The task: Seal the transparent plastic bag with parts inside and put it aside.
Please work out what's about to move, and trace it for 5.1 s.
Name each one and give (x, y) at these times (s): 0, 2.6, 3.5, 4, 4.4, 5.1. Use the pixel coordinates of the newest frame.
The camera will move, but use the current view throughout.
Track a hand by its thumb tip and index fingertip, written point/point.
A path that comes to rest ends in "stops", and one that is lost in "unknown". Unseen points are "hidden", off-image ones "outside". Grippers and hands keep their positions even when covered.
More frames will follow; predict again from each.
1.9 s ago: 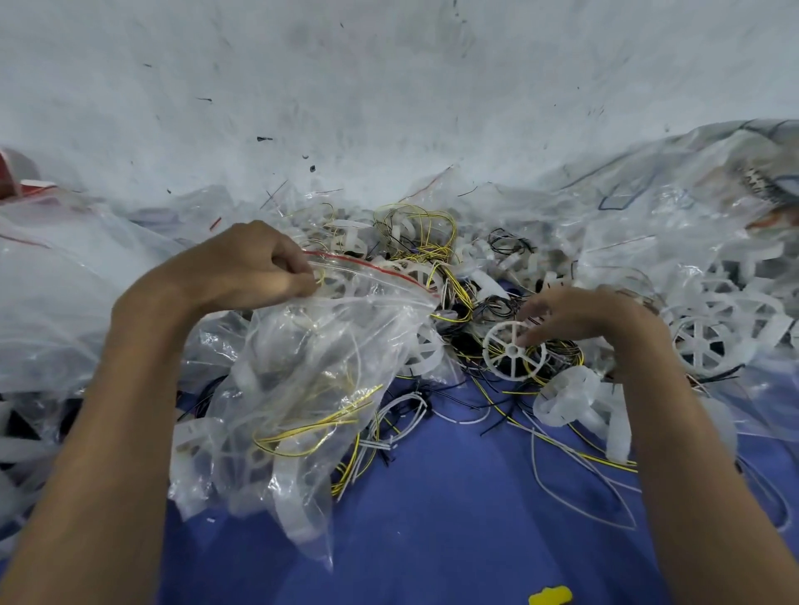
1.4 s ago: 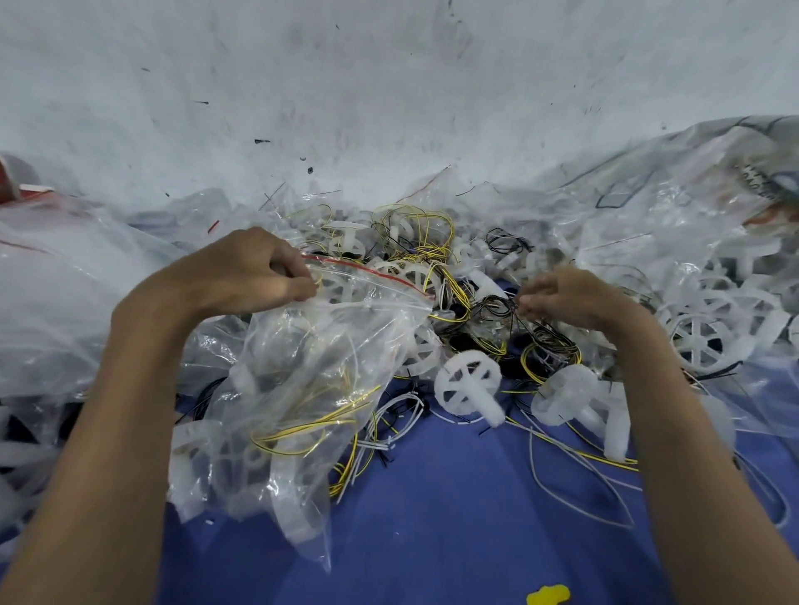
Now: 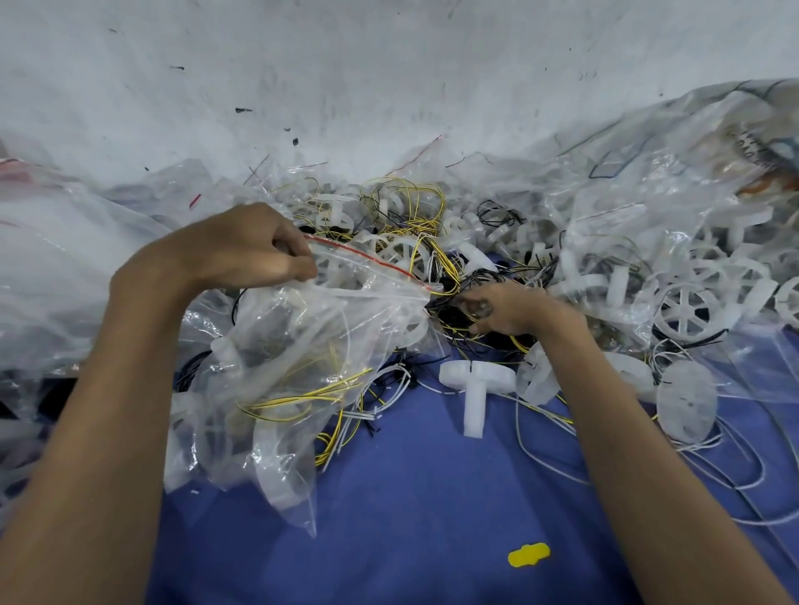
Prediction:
clear red-striped zip bag filled with parts: (312, 368) (352, 404) (350, 358) (335, 331) (331, 334) (328, 347)
left hand: (316, 271)/(318, 275) (402, 291)/(405, 321) (379, 211)/(307, 227) (331, 194)/(314, 223) (295, 196)/(283, 214) (320, 235)/(305, 249)
right hand: (466, 327)/(456, 289) (481, 313)/(467, 298) (483, 312)/(470, 300) (481, 305)/(463, 290) (473, 279)/(480, 270) (463, 206)/(491, 222)

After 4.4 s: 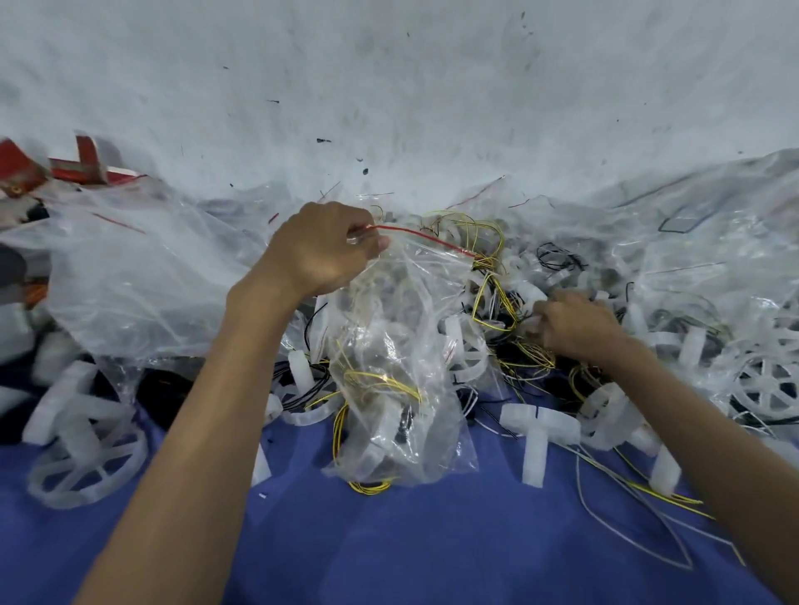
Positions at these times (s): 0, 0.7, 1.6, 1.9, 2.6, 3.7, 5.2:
clear red-striped zip bag filled with parts: (399, 362) (403, 375) (407, 384) (407, 381) (410, 392) (417, 363) (456, 354)
small clear zip bag with dark pieces: hidden (568, 267) (496, 183) (502, 174) (445, 207) (427, 338) (469, 336)
left hand: (385, 230)/(369, 244) (408, 269)/(391, 280) (463, 220)/(447, 217) (434, 300)/(416, 273) (431, 320)/(426, 321) (389, 234)/(377, 245) (392, 236)/(391, 254)
right hand: (534, 322)/(540, 313) (539, 252)/(562, 269) (452, 219)/(443, 244) (450, 219)/(448, 203) (426, 248)/(431, 291) (480, 249)/(495, 247) (538, 248)/(541, 263)

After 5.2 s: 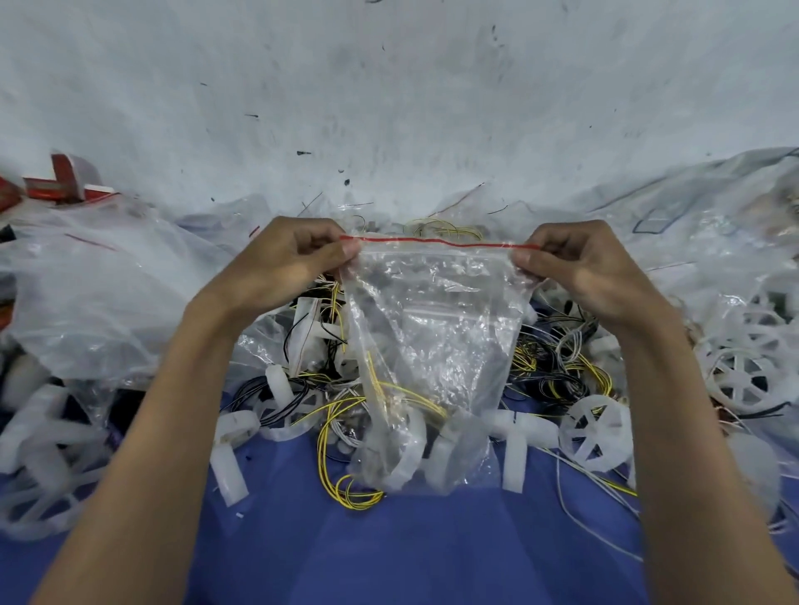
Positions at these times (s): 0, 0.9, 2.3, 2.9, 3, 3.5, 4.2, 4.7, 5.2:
clear red-striped zip bag filled with parts: (431, 362) (427, 363) (428, 370) (433, 377) (429, 377) (414, 377) (415, 379) (418, 376) (399, 366)
small clear zip bag with dark pieces: (443, 343) (442, 346) (443, 351) (445, 352) (444, 353) (425, 358) (428, 356) (434, 352) hidden
left hand: (363, 247)/(363, 265) (364, 251)/(369, 251) (398, 261)/(399, 257) (431, 263)/(430, 260) (425, 259)/(426, 259) (393, 273)/(386, 278) (391, 276)/(387, 279) (364, 271)/(361, 268) (353, 253)/(348, 250)
right hand: (507, 253)/(512, 268) (501, 256)/(496, 266) (462, 263)/(461, 267) (433, 265)/(442, 271) (416, 264)/(431, 274) (428, 270)/(426, 279) (441, 271)/(456, 279) (492, 277)/(503, 289) (395, 399)/(395, 327)

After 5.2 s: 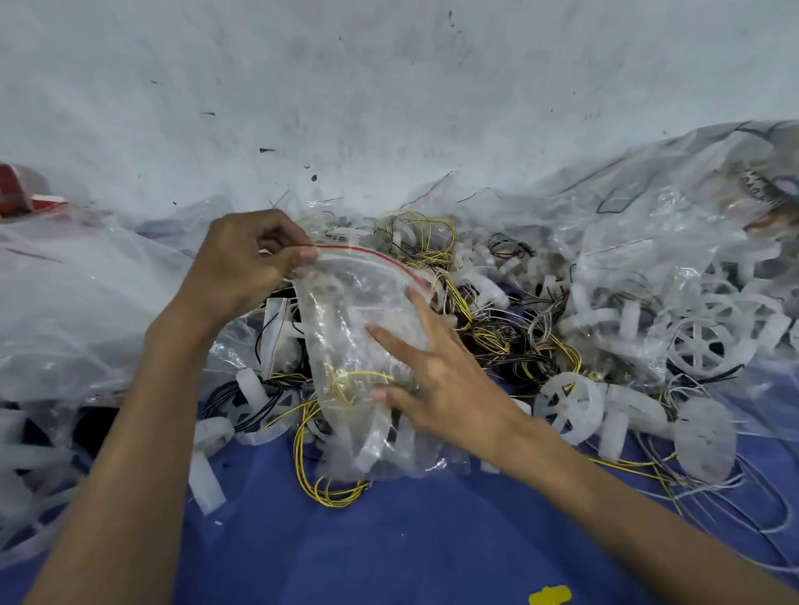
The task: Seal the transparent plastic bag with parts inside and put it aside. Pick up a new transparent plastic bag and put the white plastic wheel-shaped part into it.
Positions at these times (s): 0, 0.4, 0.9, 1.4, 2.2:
clear red-striped zip bag filled with parts: (368, 362) (369, 379) (471, 265) (641, 238) (646, 236)
left hand: (317, 251)/(311, 249) (335, 272)/(331, 270) (252, 316)/(201, 286) (229, 355)/(207, 338) (236, 228)/(255, 226)
right hand: (369, 394)/(364, 323) (359, 435)/(356, 349) (496, 224)/(493, 194) (556, 279)/(581, 257) (576, 268)/(634, 239)

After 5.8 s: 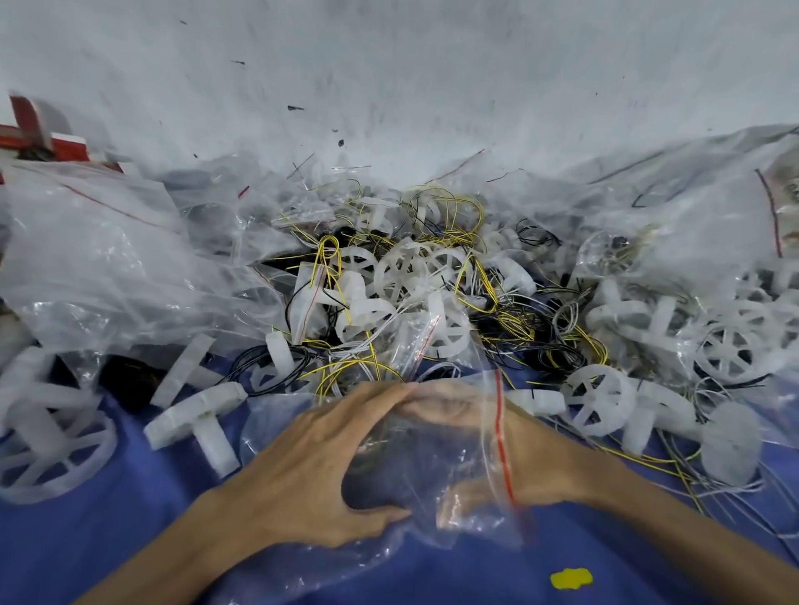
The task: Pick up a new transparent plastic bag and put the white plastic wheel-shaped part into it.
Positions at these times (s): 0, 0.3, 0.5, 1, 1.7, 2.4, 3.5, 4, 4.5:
white plastic spoked wheel with stem: (534, 402) (534, 402) (534, 402) (516, 384) (529, 422) hidden hidden hidden (265, 449)

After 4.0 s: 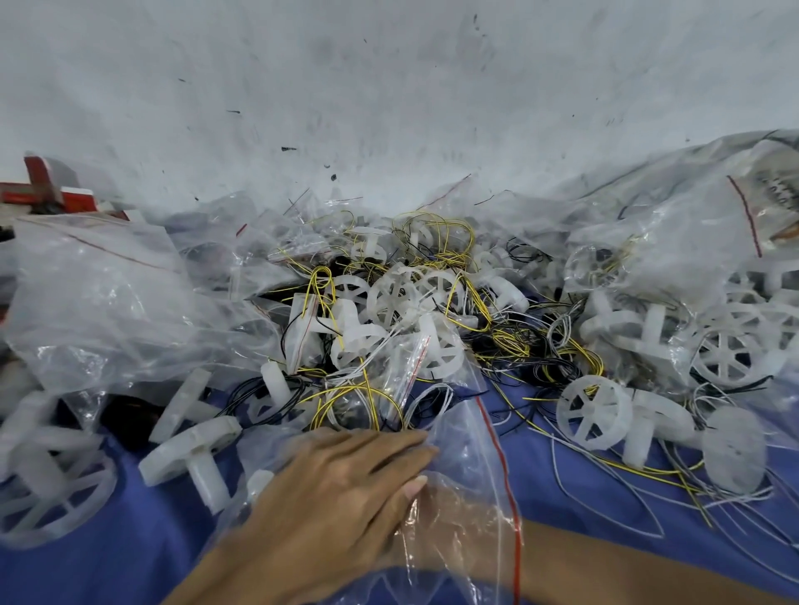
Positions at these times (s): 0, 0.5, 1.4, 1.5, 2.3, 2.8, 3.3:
white plastic spoked wheel with stem: (594, 412) (594, 412) (573, 408) (564, 399) (553, 430) (542, 429) (556, 435)

